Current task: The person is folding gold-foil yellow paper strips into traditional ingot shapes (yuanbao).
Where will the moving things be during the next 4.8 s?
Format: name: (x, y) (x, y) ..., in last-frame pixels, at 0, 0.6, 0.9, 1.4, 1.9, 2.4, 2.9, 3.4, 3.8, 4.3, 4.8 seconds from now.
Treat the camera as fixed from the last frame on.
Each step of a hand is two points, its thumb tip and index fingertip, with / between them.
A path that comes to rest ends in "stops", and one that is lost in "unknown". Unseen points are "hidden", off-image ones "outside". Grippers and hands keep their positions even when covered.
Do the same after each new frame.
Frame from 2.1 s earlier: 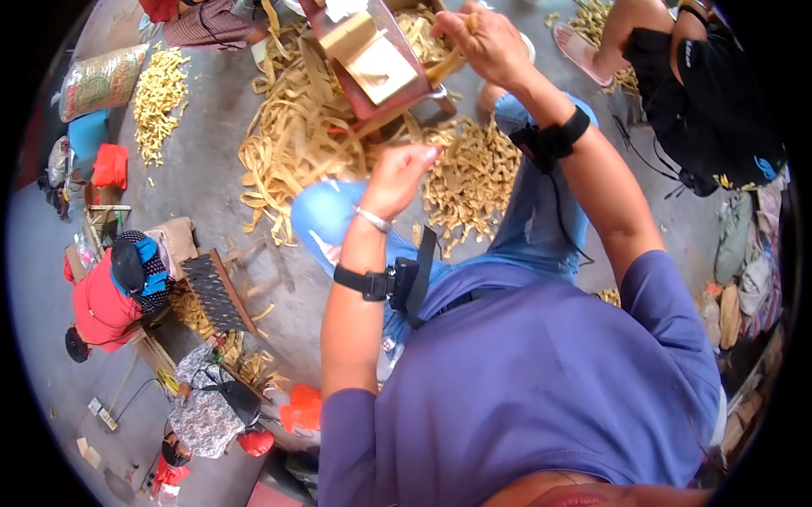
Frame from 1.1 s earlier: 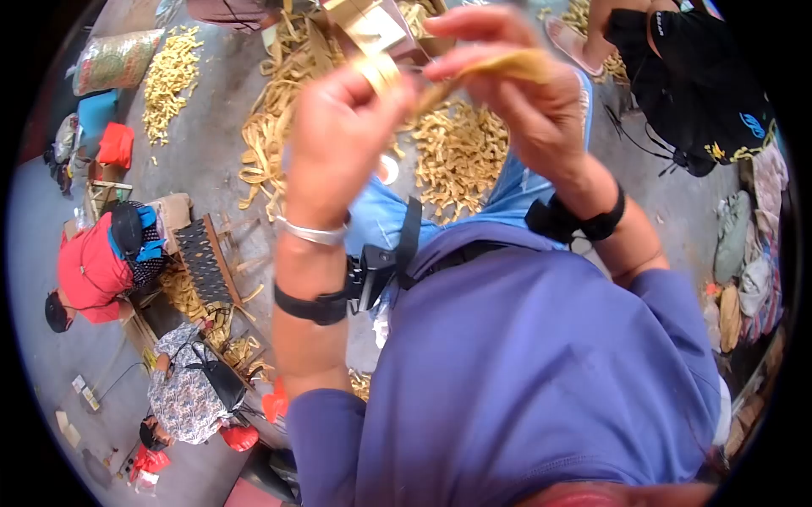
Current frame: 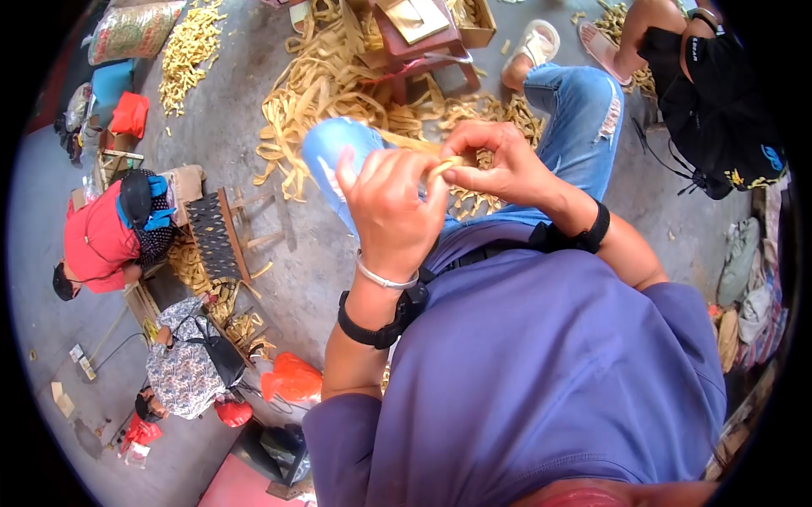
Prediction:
long yellow paper strip: (439, 165) (447, 142) (425, 139) (445, 130) (463, 112) (456, 92) (508, 75) (445, 77) (420, 9) outside (476, 8)
left hand: (439, 175)/(436, 168) (447, 160)/(433, 132) (416, 154)/(407, 140) (460, 136)/(447, 117) (463, 121)/(452, 107) (446, 97)/(432, 103) (430, 118)/(395, 120) (445, 94)/(445, 109) (412, 13)/(415, 27) (403, 4)/(405, 9) (446, 41)/(468, 58)
right hand: (450, 176)/(449, 164) (459, 154)/(442, 139) (456, 150)/(436, 129) (478, 126)/(476, 114) (482, 114)/(479, 102) (495, 99)/(495, 96) (533, 130)/(519, 56) (466, 99)/(464, 83) (437, 8)/(438, 6) outside outside

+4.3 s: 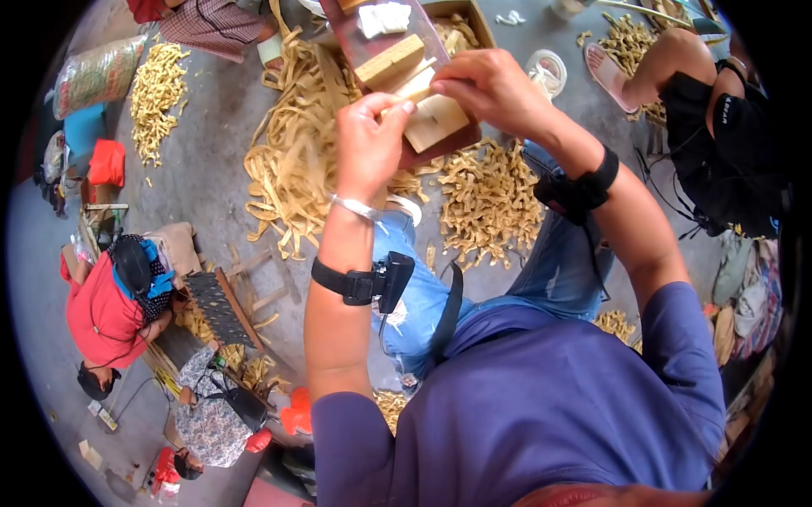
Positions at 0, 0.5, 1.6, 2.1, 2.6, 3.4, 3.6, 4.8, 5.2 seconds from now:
long yellow paper strip: (416, 94) (525, 169) (476, 359) (499, 357) (490, 368) (500, 279) (459, 164) (600, 399) (547, 403)
left hand: (408, 105)/(410, 110) (469, 174)/(491, 182) (474, 372)/(472, 377) (481, 357)/(477, 358) (478, 375)/(467, 377) (491, 284)/(490, 272) (440, 166)/(436, 165) (595, 369)/(597, 358) (540, 417)/(535, 406)
right hand: (438, 86)/(438, 82) (544, 123)/(521, 120) (475, 346)/(474, 334) (510, 374)/(494, 363) (505, 372)/(501, 357) (519, 283)/(519, 273) (489, 153)/(487, 142) (631, 423)/(614, 414) (564, 397)/(541, 383)

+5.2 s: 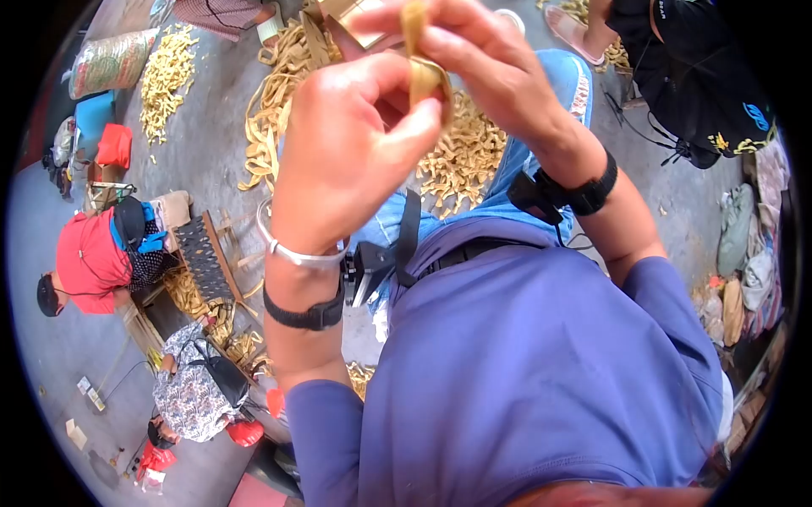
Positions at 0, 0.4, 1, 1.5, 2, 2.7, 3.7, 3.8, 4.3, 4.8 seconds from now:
long yellow paper strip: (424, 70) (399, 121) (410, 133) (386, 133) (390, 112) (409, 86) (417, 16) (413, 9) (437, 38) (398, 106)
left hand: (433, 105)/(424, 97) (379, 118)/(372, 114) (416, 140)/(404, 143) (389, 127)/(373, 106) (374, 132)/(358, 108) (390, 88)/(387, 76) (365, 27)/(384, 37) (382, 36)/(402, 49) (420, 27)/(422, 17) (379, 101)/(384, 84)
right hand: (420, 32)/(397, 34) (405, 119)/(395, 120) (420, 127)/(406, 112) (425, 125)/(424, 113) (441, 104)/(440, 97) (432, 85)/(434, 80) outside outside (447, 13)/(426, 3) (394, 94)/(398, 94)

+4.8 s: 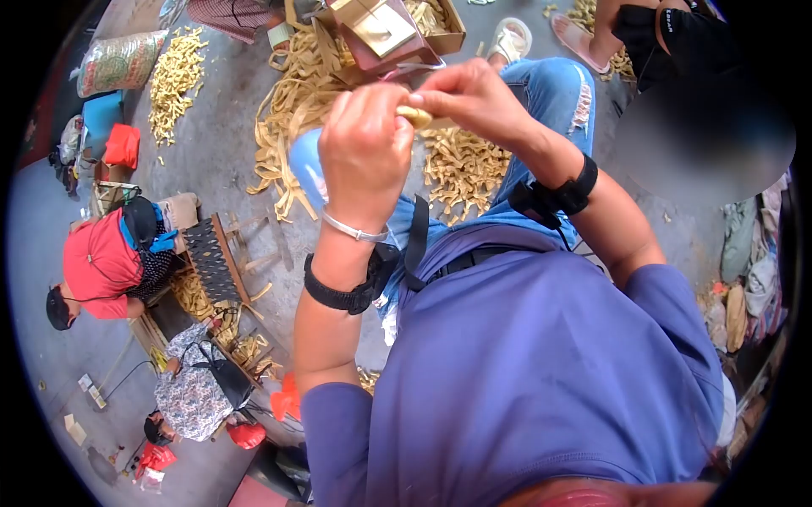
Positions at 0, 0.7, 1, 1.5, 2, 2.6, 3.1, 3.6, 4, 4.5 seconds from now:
long yellow paper strip: (415, 115) (423, 133) (425, 122) (406, 129) (426, 101) (385, 21) (416, 59) (458, 67) (448, 107) (459, 105)
left hand: (398, 111)/(403, 94) (398, 127)/(398, 108) (425, 135)/(416, 124) (365, 133)/(364, 130) (417, 110)/(417, 111) (369, 26)/(375, 32) (415, 43)/(437, 48) (450, 87)/(445, 81) (436, 101)/(435, 92) (451, 122)/(453, 101)
right hand: (411, 103)/(414, 104) (438, 135)/(425, 137) (436, 143)/(422, 134) (445, 133)/(437, 122) (447, 97)/(442, 87) (396, 6)/(397, 2) (431, 46)/(418, 49) (457, 33)/(442, 29) (456, 96)/(458, 103) (467, 109)/(462, 114)

